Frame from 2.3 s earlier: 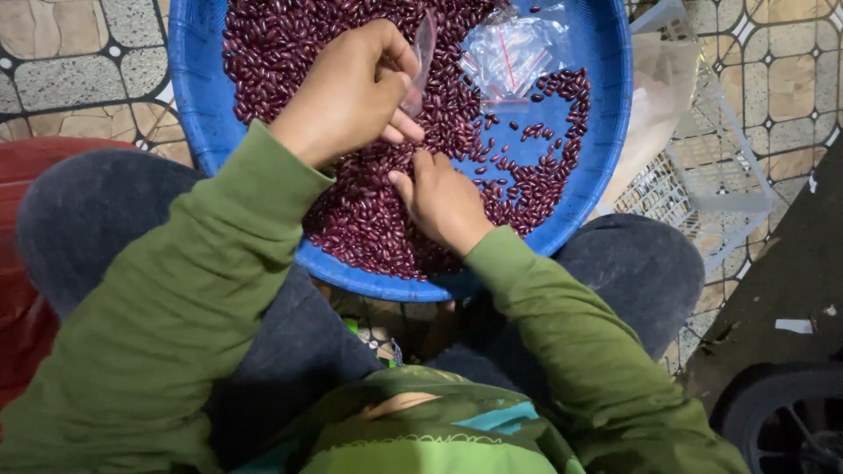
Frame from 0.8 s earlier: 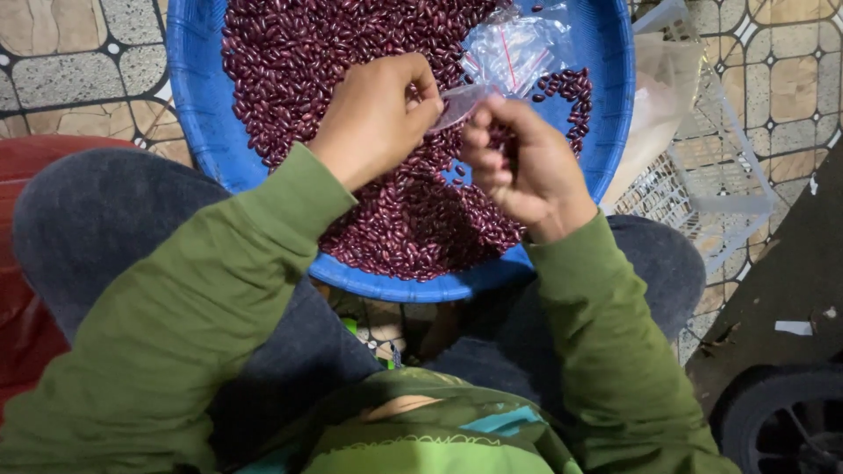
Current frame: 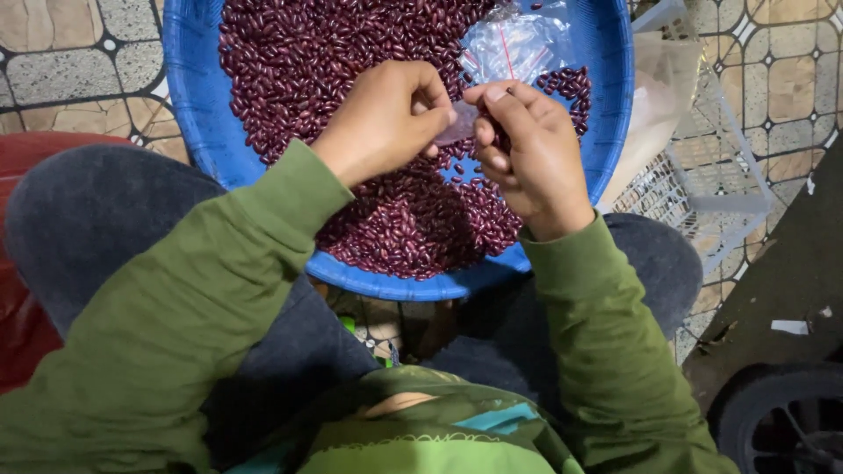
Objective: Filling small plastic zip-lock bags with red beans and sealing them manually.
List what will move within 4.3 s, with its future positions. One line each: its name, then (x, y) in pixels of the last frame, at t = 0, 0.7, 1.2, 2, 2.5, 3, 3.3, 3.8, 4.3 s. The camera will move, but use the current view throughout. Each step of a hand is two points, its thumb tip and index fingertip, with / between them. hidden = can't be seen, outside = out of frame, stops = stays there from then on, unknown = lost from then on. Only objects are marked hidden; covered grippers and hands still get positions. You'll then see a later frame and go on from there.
handful of red beans: (501, 136) (499, 139) (498, 139) (503, 137) (517, 128) (531, 120) (540, 115) (507, 131) hidden
right hand: (490, 92)/(471, 97) (487, 94)/(467, 104) (492, 96)/(471, 105) (505, 105)/(478, 110) (489, 93)/(466, 110) (527, 78)/(515, 94) (544, 77)/(516, 86) (505, 87)/(476, 114) (500, 94)/(488, 115)

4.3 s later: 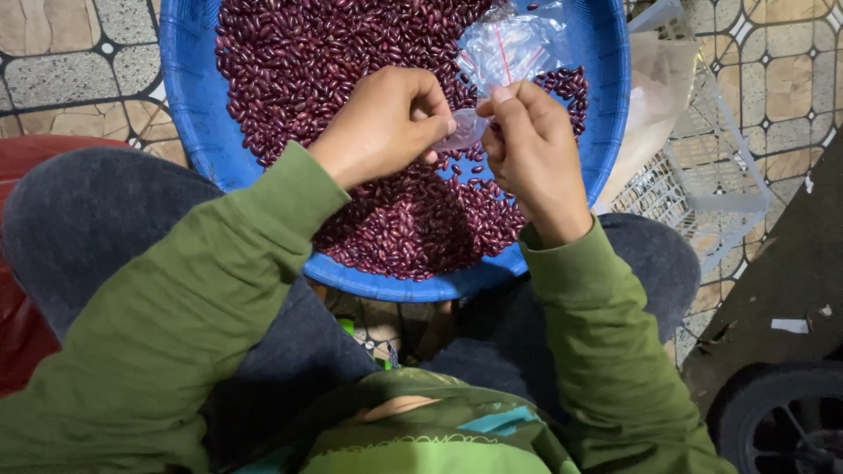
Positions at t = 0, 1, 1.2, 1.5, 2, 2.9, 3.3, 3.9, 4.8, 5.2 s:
small clear zip-lock bag: (464, 129) (465, 128) (468, 129) (465, 128) (471, 106) (476, 110) (490, 114) (481, 103) (507, 61) (506, 61)
handful of red beans: hidden hidden (537, 108) (529, 110) (532, 122) (490, 124) (470, 125) (452, 143) (489, 103) (485, 99)
left hand: (451, 121)/(445, 131) (451, 122)/(446, 130) (452, 122)/(446, 131) (453, 121)/(444, 130) (455, 101)/(447, 108) (459, 95)/(449, 102) (474, 100)/(460, 105) (468, 86)/(467, 63) (474, 148)/(466, 94) (475, 123)/(474, 92)
right hand: (496, 95)/(484, 116) (515, 87)/(500, 91) (555, 75)/(527, 64) (543, 84)/(503, 66) (550, 138)/(504, 93) (576, 124)/(514, 102) (542, 121)/(537, 65) (523, 100)/(520, 111) (491, 145)/(501, 103) (490, 147)/(501, 79)

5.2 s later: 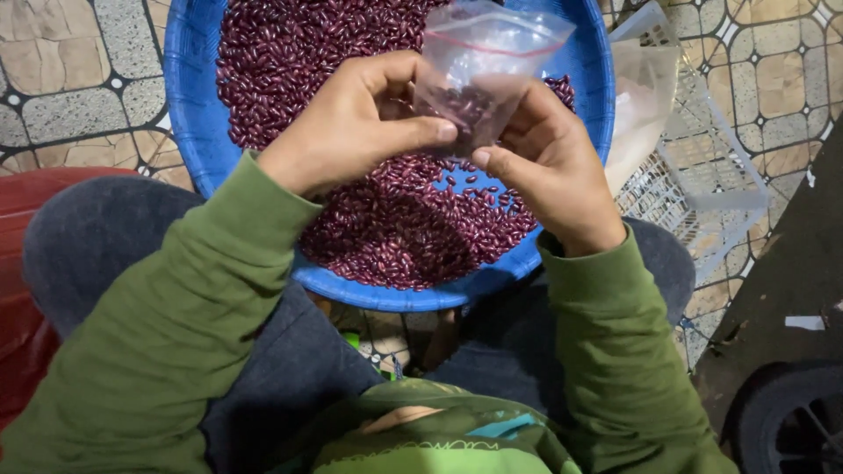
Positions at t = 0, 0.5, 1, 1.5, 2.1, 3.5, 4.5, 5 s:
small clear zip-lock bag: (481, 76) (469, 69) (462, 71) (475, 103) (480, 79) (505, 102) outside outside
handful of red beans: (464, 112) (463, 103) (466, 107) (474, 119) (474, 123) (485, 137) outside outside
left hand: (456, 135)/(453, 106) (449, 119)/(445, 90) (447, 112)/(449, 84) (458, 137)/(462, 92) (458, 138)/(458, 111) (446, 176)/(460, 120) (439, 199)/(452, 151) (438, 203)/(448, 155)
right hand: (471, 156)/(477, 92) (490, 137)/(492, 111) (505, 134)/(510, 107) (484, 141)/(492, 124) (522, 106)/(487, 95) (545, 85)/(537, 90) outside outside

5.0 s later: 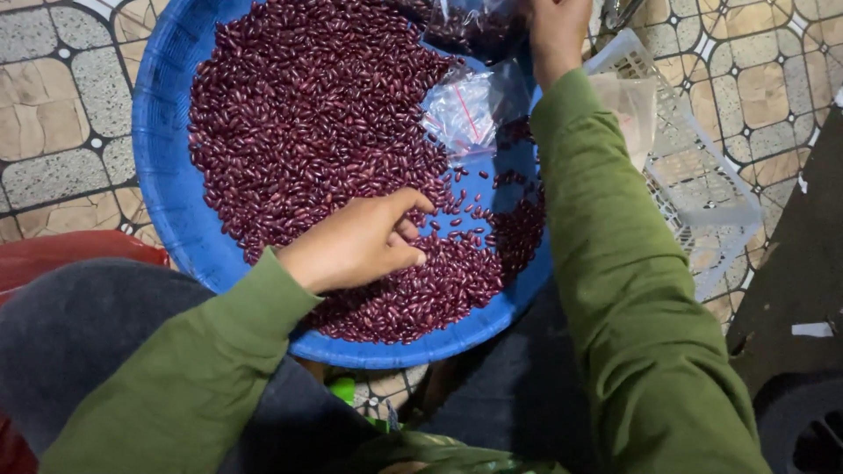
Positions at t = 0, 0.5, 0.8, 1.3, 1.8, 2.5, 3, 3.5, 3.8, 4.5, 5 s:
small clear zip-lock bag: (493, 26) (498, 54) stops
small clear zip-lock bag: hidden hidden hidden (475, 102) (432, 136) (441, 169) (448, 170) (444, 161) (434, 174) (432, 196) (434, 214)
handful of red beans: (490, 36) (501, 49) stops
left hand: (421, 262)/(430, 208) (417, 262)/(425, 217) (428, 262)/(432, 219) (429, 258)/(428, 217) (436, 205)/(433, 185) (421, 182)/(415, 189) (431, 191)/(418, 194) (438, 191)/(420, 198) (434, 197)/(422, 203) (442, 251)/(446, 157) (433, 261)/(453, 171)

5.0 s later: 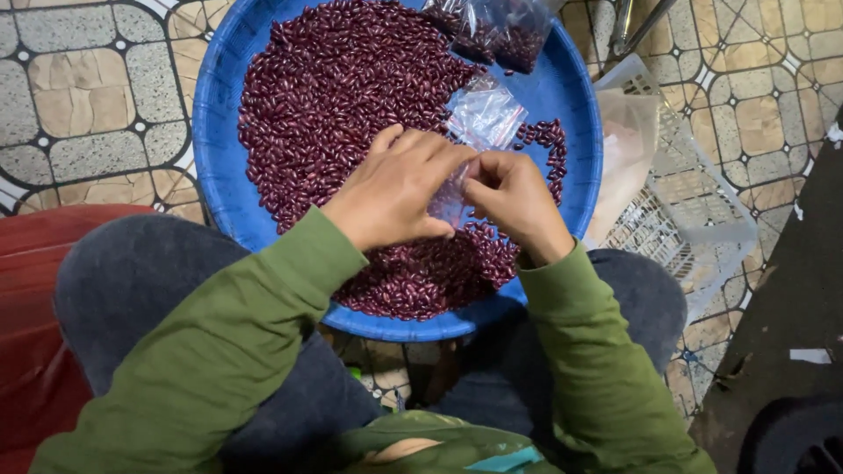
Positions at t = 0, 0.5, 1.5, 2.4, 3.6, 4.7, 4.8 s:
small clear zip-lock bag: (450, 195) (452, 174) (443, 155) (448, 158) (454, 170) stops
handful of red beans: hidden hidden hidden (511, 155) (507, 171) stops
left hand: (448, 235)/(471, 152) (459, 211)/(472, 138) (454, 190)/(460, 119) (461, 191)/(465, 122) (469, 199)/(476, 145) stops
right hand: (468, 185)/(466, 187) (563, 108)/(554, 109) (421, 250)/(419, 251) (520, 161)/(500, 136) (517, 173)/(493, 151) (517, 178)/(489, 146) (518, 183)/(487, 146)

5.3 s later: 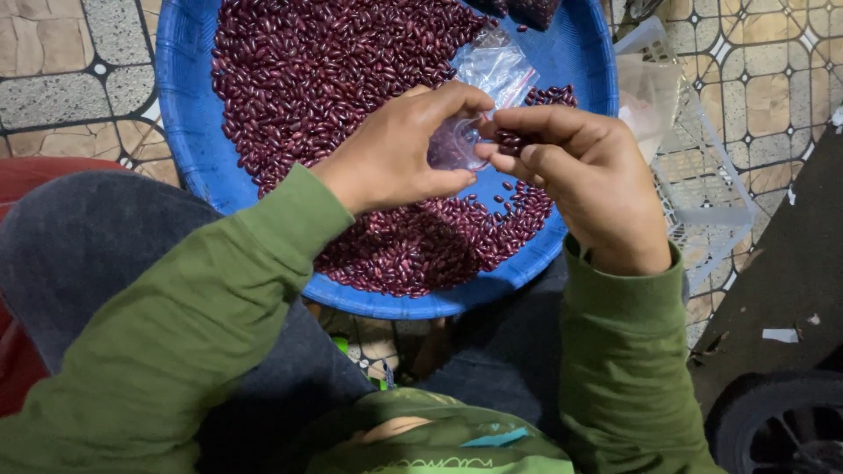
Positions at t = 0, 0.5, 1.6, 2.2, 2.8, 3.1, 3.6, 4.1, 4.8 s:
handful of red beans: (515, 141) (515, 142) (507, 137) (518, 136) (514, 142) (509, 146) (507, 146) (503, 150) (482, 133)
right hand: (523, 153)/(493, 118) (523, 154)/(493, 127) (515, 135)/(504, 115) (531, 157)/(498, 115) (517, 156)/(491, 124) (507, 155)/(487, 125) (497, 155)/(482, 126) (501, 159)/(478, 133) (483, 147)/(492, 132)

